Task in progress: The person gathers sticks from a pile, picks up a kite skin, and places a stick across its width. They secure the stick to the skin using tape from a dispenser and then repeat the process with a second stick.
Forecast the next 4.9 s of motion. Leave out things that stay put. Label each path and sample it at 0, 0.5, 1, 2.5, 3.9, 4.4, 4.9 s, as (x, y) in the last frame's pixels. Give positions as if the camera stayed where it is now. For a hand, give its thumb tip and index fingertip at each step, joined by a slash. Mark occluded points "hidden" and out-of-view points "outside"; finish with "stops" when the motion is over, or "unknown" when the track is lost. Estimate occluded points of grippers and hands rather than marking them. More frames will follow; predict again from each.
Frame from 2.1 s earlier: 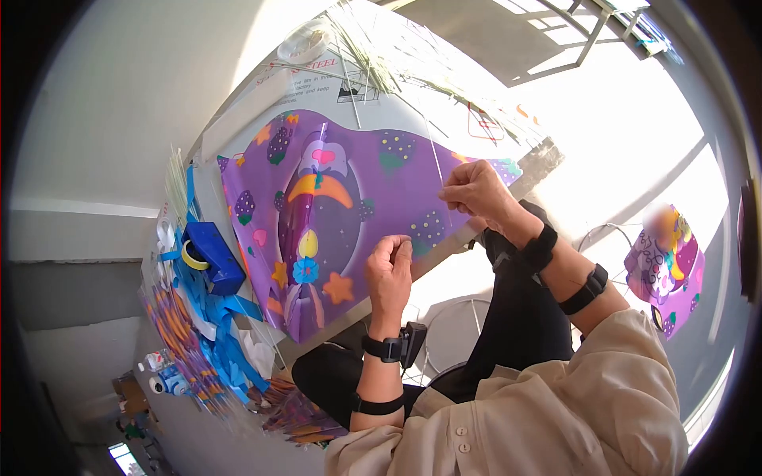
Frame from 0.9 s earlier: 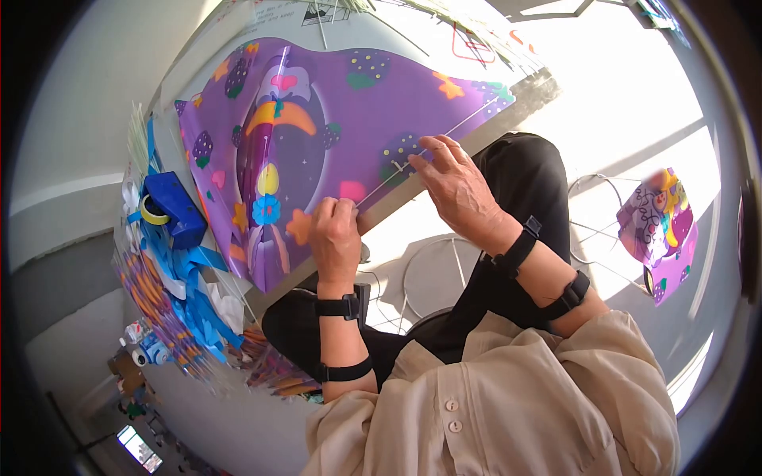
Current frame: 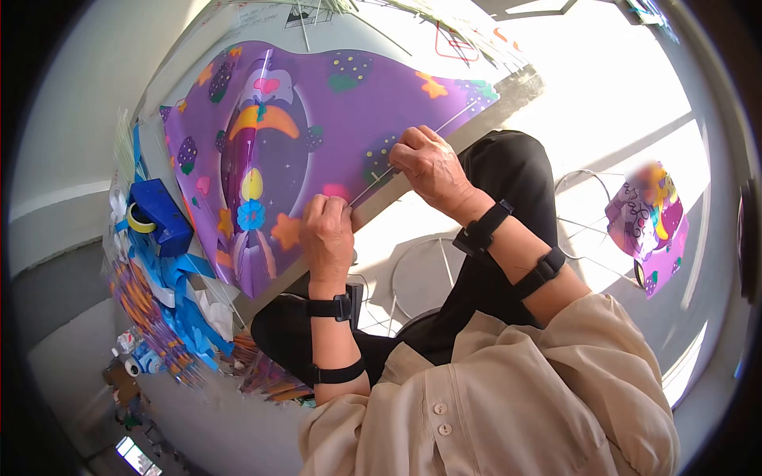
left hand: (342, 209)/(342, 208) (371, 181)/(369, 181) (375, 178)/(373, 181) (371, 178)/(369, 177) (365, 179)/(363, 182) stops
right hand: (403, 163)/(397, 162) (404, 162)/(398, 158) (405, 162)/(397, 157) (404, 156)/(400, 156) (389, 169)/(386, 167) (388, 171)/(380, 164) (389, 170)/(385, 168)

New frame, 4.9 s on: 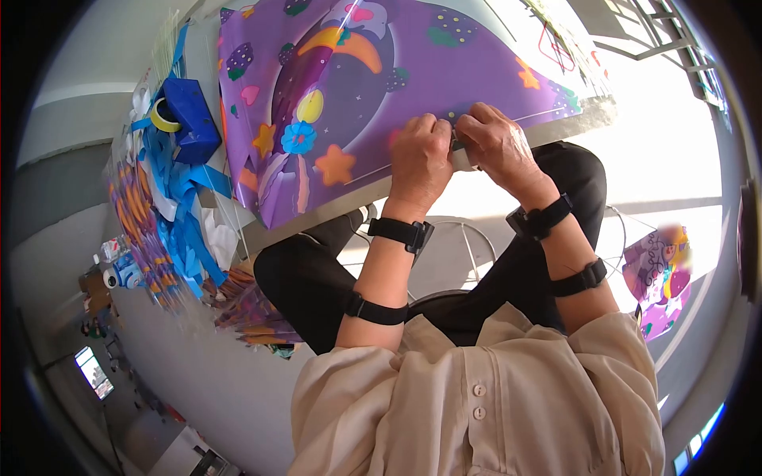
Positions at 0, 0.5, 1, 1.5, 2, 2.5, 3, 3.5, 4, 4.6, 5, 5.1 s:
thin white stick: hidden hidden hidden hidden (231, 211) (231, 211) (233, 217) (235, 223) (237, 229) (236, 207) stops
right hand: (471, 138)/(469, 134) (468, 137)/(467, 133) (470, 137)/(468, 133) (466, 138)/(467, 133) (463, 136)/(464, 134) (338, 193)/(338, 187) (239, 231)/(236, 230) (236, 243)/(236, 242) (242, 224)/(239, 220) (229, 205)/(229, 203) (233, 205)/(235, 203) (235, 205)/(237, 202)

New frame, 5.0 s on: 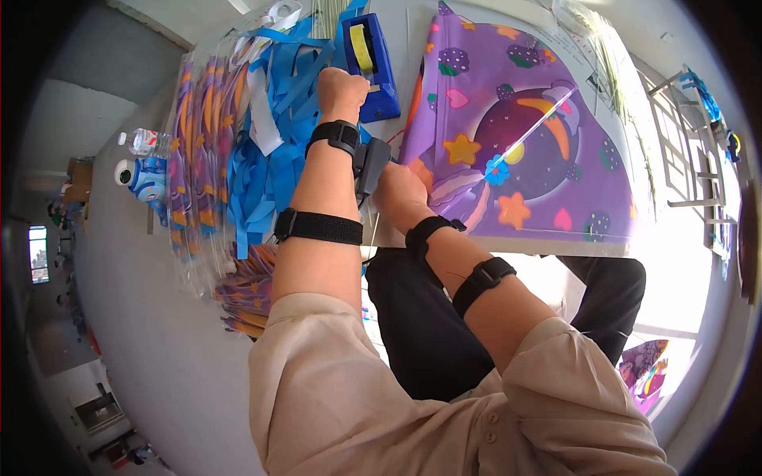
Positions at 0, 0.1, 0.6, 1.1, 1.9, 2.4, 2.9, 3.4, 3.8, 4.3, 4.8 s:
thin white stick: (386, 184) (385, 186) (388, 179) (398, 166) (455, 198) (415, 229) (485, 242) (540, 219) (514, 195) (498, 268) (431, 250)
long strip of clear tape: hidden hidden hidden (368, 86) (372, 161) (401, 247) (357, 159) (347, 97) (366, 139) (391, 196) (394, 228)
left hand: (357, 85)/(355, 90) (357, 87)/(357, 92) (357, 83)/(355, 85) (364, 81)/(356, 81) (380, 214)/(378, 222) (408, 296)/(408, 302) (330, 198)/(324, 204) (315, 83)/(305, 88) (321, 52)/(313, 54) (399, 254)/(392, 261) (401, 296)/(399, 303)
right hand: (384, 186)/(382, 185) (387, 187)/(384, 185) (387, 182)/(388, 180) (396, 168)/(399, 169) (455, 200)/(460, 206) (415, 231)/(420, 238) (483, 237)/(487, 243) (531, 223)/(533, 231) (510, 194)/(505, 200) (489, 262)/(494, 270) (426, 247)/(431, 253)

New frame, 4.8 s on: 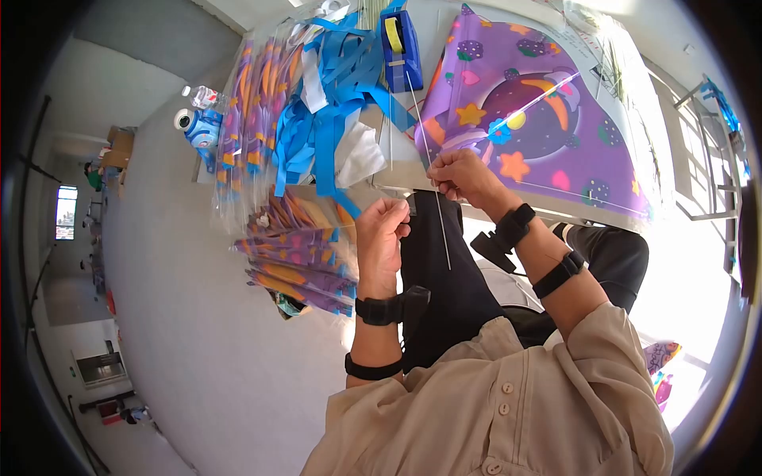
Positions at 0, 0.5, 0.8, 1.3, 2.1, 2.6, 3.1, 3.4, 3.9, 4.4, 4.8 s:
thin white stick: (430, 164) (417, 160) (416, 162) (414, 165) (421, 139) (408, 143) stops
long strip of clear tape: (401, 143) (405, 148) (405, 153) (412, 200) (404, 183) (400, 172) (403, 173) (401, 176) (405, 182) (527, 201) (614, 244)
left hand: (403, 200)/(402, 208) (412, 200)/(412, 211) (414, 207)/(414, 216) (416, 249)/(416, 256) (404, 250)/(403, 256) (399, 253)/(398, 257) (401, 261)/(401, 262) (401, 271)/(400, 272) (401, 278)/(400, 280) (427, 267)/(423, 267) (538, 243)/(533, 242)
right hand: (429, 172)/(434, 177) (414, 165)/(417, 169) (412, 163)/(415, 167) (410, 166)/(413, 169) (416, 150)/(419, 157) (414, 104)/(415, 110) (399, 72)/(401, 71) (400, 73)/(406, 79) (402, 84)/(409, 81) (616, 129)/(613, 129) (678, 244)/(676, 243)

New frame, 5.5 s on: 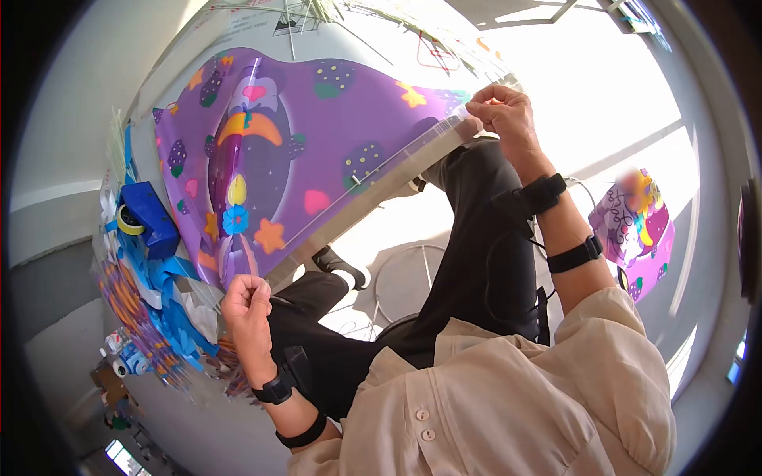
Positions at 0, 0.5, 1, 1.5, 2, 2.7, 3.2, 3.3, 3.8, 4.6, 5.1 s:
left hand: (265, 282)/(263, 289) (260, 270)/(260, 276) (266, 263)/(265, 269) (268, 260)/(267, 266) (269, 257)/(269, 262) (276, 248)/(275, 250) (278, 246)/(276, 249) (277, 247)/(275, 249) (278, 246)/(276, 248) (277, 256)/(263, 246) (373, 225)/(335, 195)
right hand: (467, 106)/(473, 105) (458, 99)/(462, 102) (458, 104)/(462, 107) (457, 105)/(464, 109) (458, 105)/(464, 110) (459, 102)/(469, 105) (459, 103)/(469, 105) (459, 102)/(469, 105) (459, 103)/(468, 106) (451, 120)/(455, 105) (386, 213)/(368, 167)

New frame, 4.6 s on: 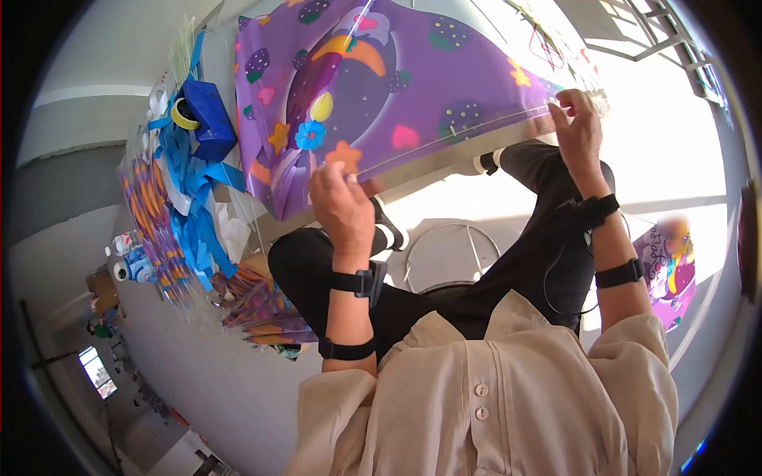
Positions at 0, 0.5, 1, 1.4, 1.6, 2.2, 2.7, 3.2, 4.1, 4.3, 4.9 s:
short piece of clear tape: hidden hidden hidden hidden hidden (208, 150) (199, 146) (199, 153) (470, 129) stops
left hand: (352, 179)/(342, 164) (457, 178)/(433, 136) (297, 187)/(277, 175) (190, 143)/(192, 146) (185, 139)/(185, 142) (214, 154)/(213, 161) (191, 141)/(186, 143) (198, 154)/(189, 162) (431, 141)/(421, 127) (448, 141)/(438, 124) (449, 145)/(440, 126)
right hand: (553, 108)/(559, 97) (473, 171)/(474, 121) (526, 151)/(535, 95) (530, 150)/(531, 93) stops

